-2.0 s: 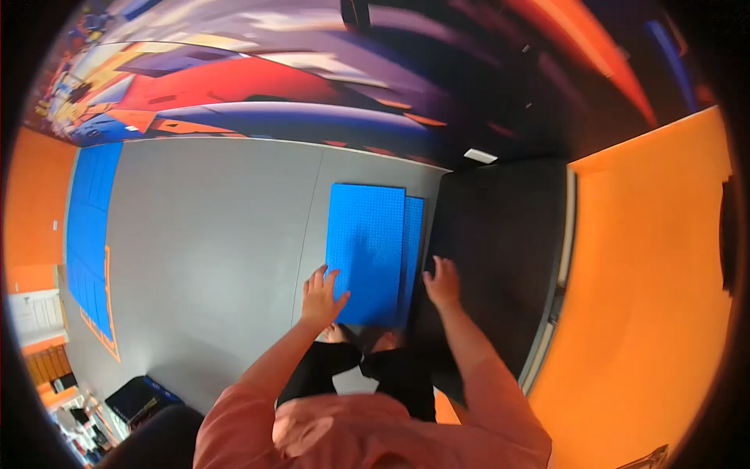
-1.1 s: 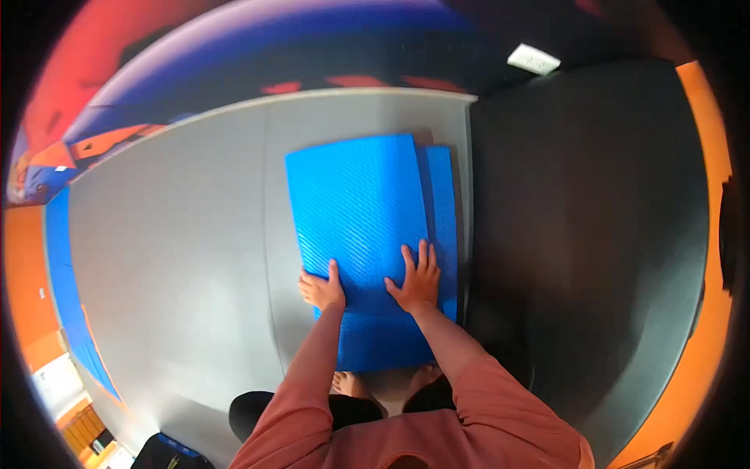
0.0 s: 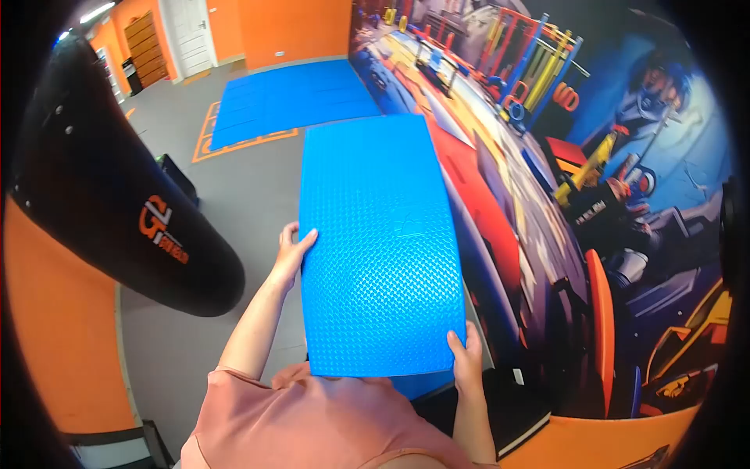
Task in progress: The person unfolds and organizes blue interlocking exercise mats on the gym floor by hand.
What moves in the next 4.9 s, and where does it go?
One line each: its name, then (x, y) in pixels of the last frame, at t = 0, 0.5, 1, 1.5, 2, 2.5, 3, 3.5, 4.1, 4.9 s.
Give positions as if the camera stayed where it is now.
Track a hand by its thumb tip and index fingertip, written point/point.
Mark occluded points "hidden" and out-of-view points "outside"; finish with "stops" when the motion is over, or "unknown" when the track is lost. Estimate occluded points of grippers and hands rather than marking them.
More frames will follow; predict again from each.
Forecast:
blue folding exercise mat: (381, 244) (232, 228) (238, 218) (325, 147) (392, 97) (379, 70) (372, 37) (403, 42) (398, 52) (385, 51)
left hand: (314, 233)/(304, 229) (246, 281)/(254, 290) (245, 277)/(256, 284) (275, 204)/(286, 209) (328, 136)/(334, 140) (323, 129)/(330, 139) (385, 44)/(388, 39) (398, 42)/(397, 47) (376, 21)/(387, 26) (337, 26)/(340, 33)
right hand: (447, 335)/(449, 322) (331, 260)/(336, 265) (337, 270)/(349, 268) (383, 190)/(386, 187) (439, 129)/(433, 129) (413, 88)/(410, 91) (390, 43)/(390, 41) (411, 51)/(411, 46) (415, 51)/(412, 46) (410, 59)/(405, 61)

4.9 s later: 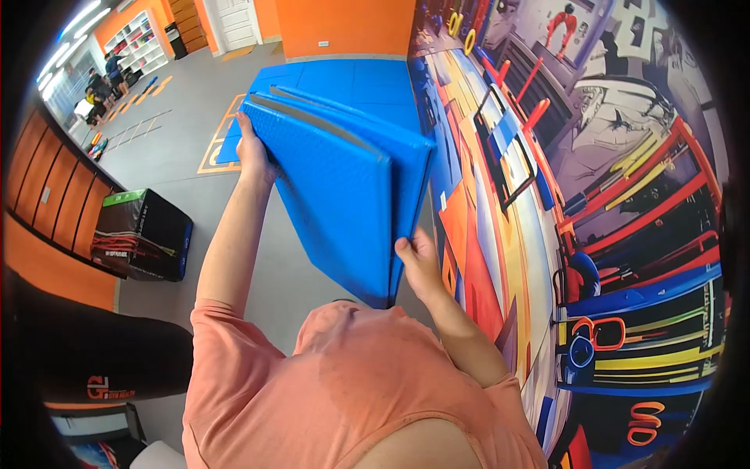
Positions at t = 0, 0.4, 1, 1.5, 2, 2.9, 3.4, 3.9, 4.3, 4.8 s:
blue folding exercise mat: (346, 188) (216, 238) (209, 264) (237, 255) (304, 244) (250, 173) (250, 126) (258, 112) (268, 122) (308, 149)
left hand: (237, 113)/(267, 113) (152, 171)/(180, 164) (101, 260)/(119, 255) (82, 269)/(94, 266) (123, 291)/(130, 296) (149, 219)/(151, 224) (151, 172)/(153, 177) (159, 151)/(153, 155) (179, 139)/(170, 138) (227, 199)/(223, 203)
right hand: (394, 240)/(388, 226) (264, 308)/(263, 276) (334, 251)/(335, 249) (505, 203)/(494, 205) (504, 192)/(497, 201) (432, 141)/(432, 147) (411, 112)/(408, 118) (393, 100)/(391, 107) (379, 113)/(376, 120) (382, 123)/(383, 128)

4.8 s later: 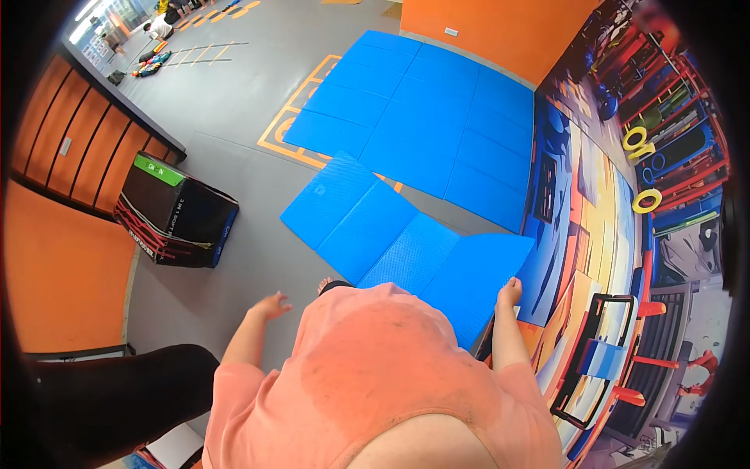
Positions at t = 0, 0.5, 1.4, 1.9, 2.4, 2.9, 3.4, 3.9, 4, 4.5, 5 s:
blue folding exercise mat: (412, 252) (423, 258) (407, 243) (435, 251) (413, 252) (413, 252) (413, 252) (407, 245) (405, 249) hidden hidden
left hand: (291, 307)/(284, 296) (297, 335)/(290, 330) (309, 327)/(304, 321) (306, 341)/(300, 338) (293, 321)/(289, 317) (286, 282)/(282, 272) (316, 239)/(318, 223) (343, 246)/(351, 230) (339, 251)/(347, 235) unknown
right hand: (514, 277)/(511, 278) (509, 281)/(508, 282) (438, 249)/(438, 248) (544, 263)/(541, 263) (496, 291)/(507, 291) (444, 301)/(453, 297) (379, 291)/(393, 285) (388, 278)/(393, 274) (388, 279)/(393, 275) (393, 273)/(398, 269) (390, 272)/(395, 269)

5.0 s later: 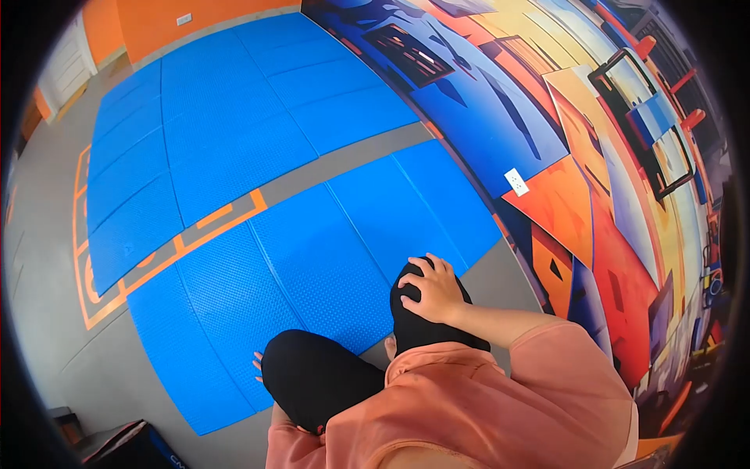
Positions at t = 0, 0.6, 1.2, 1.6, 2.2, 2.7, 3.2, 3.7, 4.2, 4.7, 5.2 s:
blue folding exercise mat: hidden (298, 253) (301, 247) (301, 246) (328, 241) stops
right hand: (406, 299)/(406, 286) (414, 309)/(414, 296) (416, 303)/(418, 290) (412, 304)/(415, 290) (415, 313)/(405, 297) (465, 380)/(459, 359) unknown

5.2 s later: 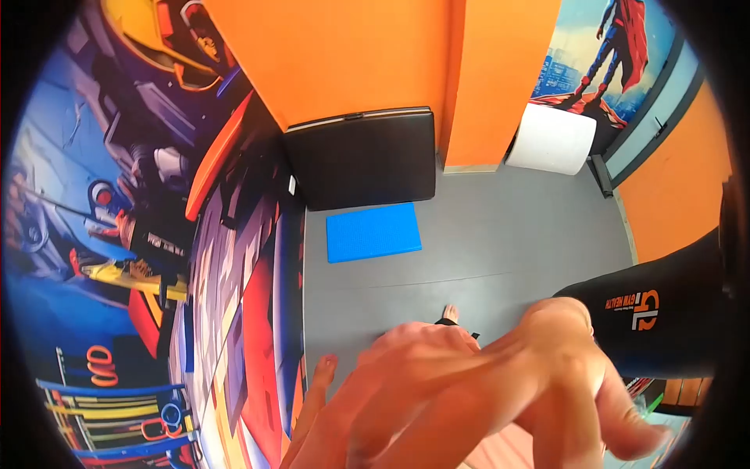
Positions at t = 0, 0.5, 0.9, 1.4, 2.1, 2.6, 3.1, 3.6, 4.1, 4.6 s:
blue folding exercise mat: (374, 232) (374, 232) (374, 232) (374, 232) (374, 232) (374, 232) (374, 232) (374, 232) (374, 232) (357, 216)
left hand: (336, 358)/(334, 355) (371, 323)/(366, 325) (409, 269)/(403, 275) (393, 235)/(387, 243) (469, 250)/(469, 261) (507, 241)/(506, 249) (460, 252)/(459, 261) (467, 224)/(467, 233) (402, 236)/(401, 255) (399, 220)/(400, 221)
right hand: (614, 409)/(468, 453) (560, 134)/(540, 134) (537, 94)/(524, 89) (496, 50)/(492, 52) (435, 45)/(427, 45) (425, 65)/(414, 66) (404, 82)/(396, 82) (372, 110)/(363, 102) (383, 128)/(372, 116) (382, 131)/(371, 117)

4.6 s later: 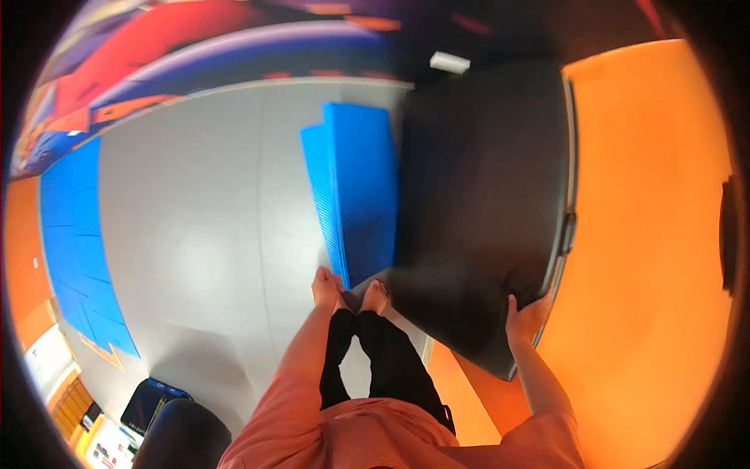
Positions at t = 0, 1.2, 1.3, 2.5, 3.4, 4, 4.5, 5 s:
blue folding exercise mat: (354, 193) (382, 322) (382, 322) (382, 322) (349, 192) (331, 207) (257, 297) (278, 287)
left hand: (334, 274)/(333, 275) (293, 460)/(287, 451) (290, 458)/(285, 450) (273, 441)/(269, 433) (331, 238)/(302, 233) (309, 230)/(302, 224) (242, 292)/(239, 277) (256, 317)/(262, 300)
right hand: (517, 297)/(554, 287) (509, 420)/(515, 402) (504, 425)/(507, 407) (518, 391)/(538, 368) (500, 308)/(535, 292) (500, 313)/(538, 299) (493, 315)/(523, 313) (360, 269)/(370, 253)

